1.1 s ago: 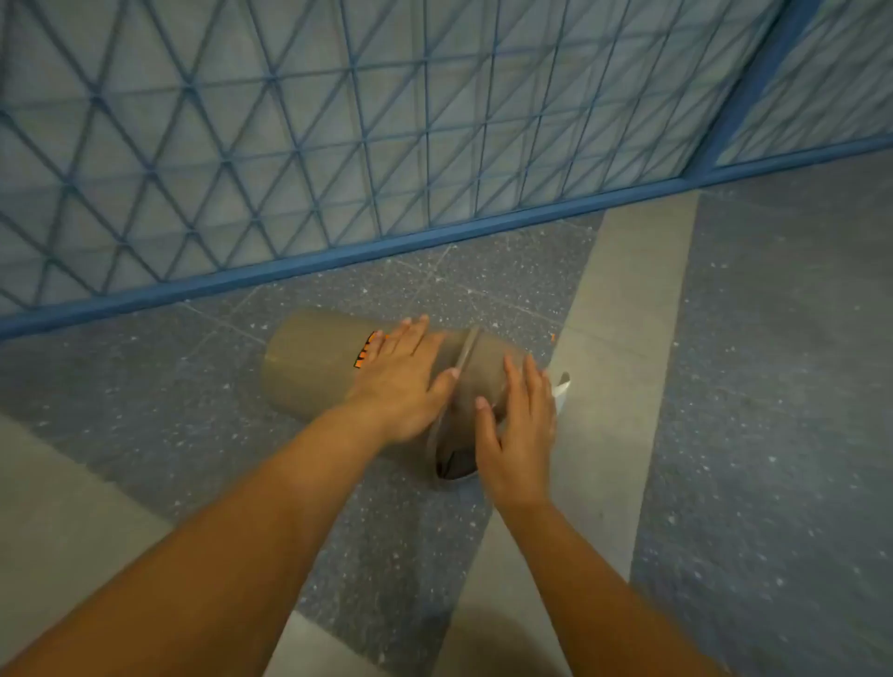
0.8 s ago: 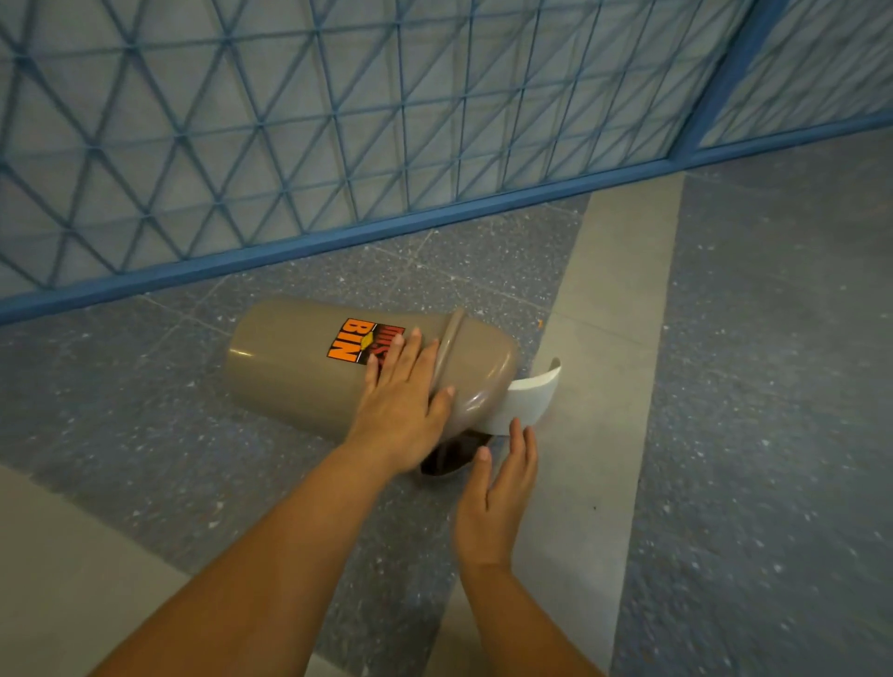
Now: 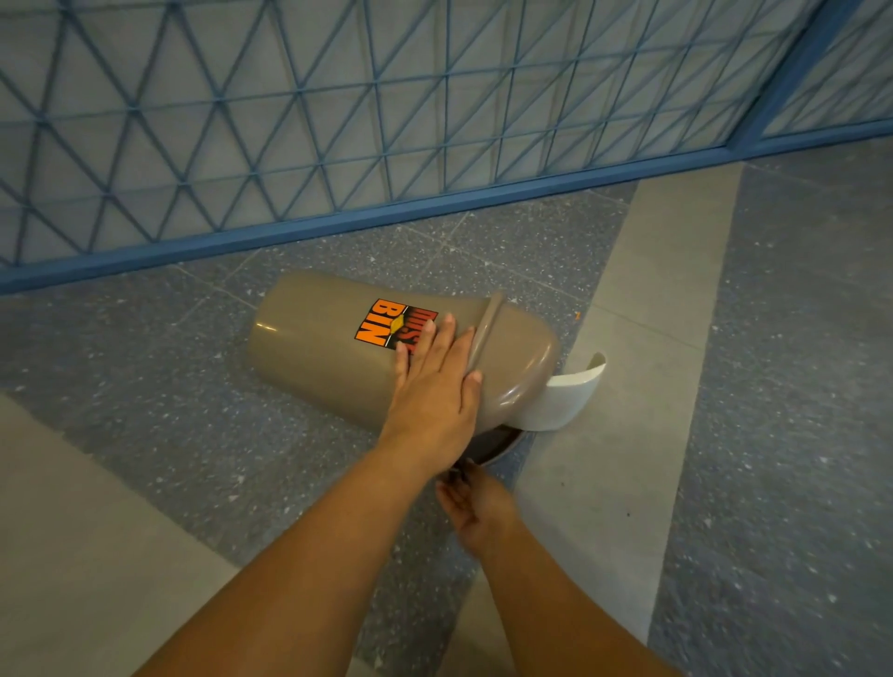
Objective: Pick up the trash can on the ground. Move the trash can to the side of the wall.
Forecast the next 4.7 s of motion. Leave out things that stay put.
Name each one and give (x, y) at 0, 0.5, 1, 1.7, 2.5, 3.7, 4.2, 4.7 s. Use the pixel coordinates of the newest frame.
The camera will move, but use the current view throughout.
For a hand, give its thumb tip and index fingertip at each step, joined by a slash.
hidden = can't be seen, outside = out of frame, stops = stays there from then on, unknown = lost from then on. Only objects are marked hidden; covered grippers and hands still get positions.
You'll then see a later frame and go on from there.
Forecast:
brown trash can with white swing lid: (414, 363) (399, 343) (309, 284) (252, 306) (362, 267) (337, 168) stops
left hand: (473, 366)/(468, 318) (430, 315)/(427, 283) (197, 277)/(217, 265) (139, 355)/(149, 359) (276, 319)/(283, 314) (264, 181)/(273, 174) (262, 173)/(271, 172) (271, 183)/(278, 175)
right hand: (457, 464)/(445, 461) (464, 432)/(459, 427) (399, 299)/(432, 281) (372, 305)/(367, 295) (477, 268)/(470, 263) (425, 148)/(415, 164) stops

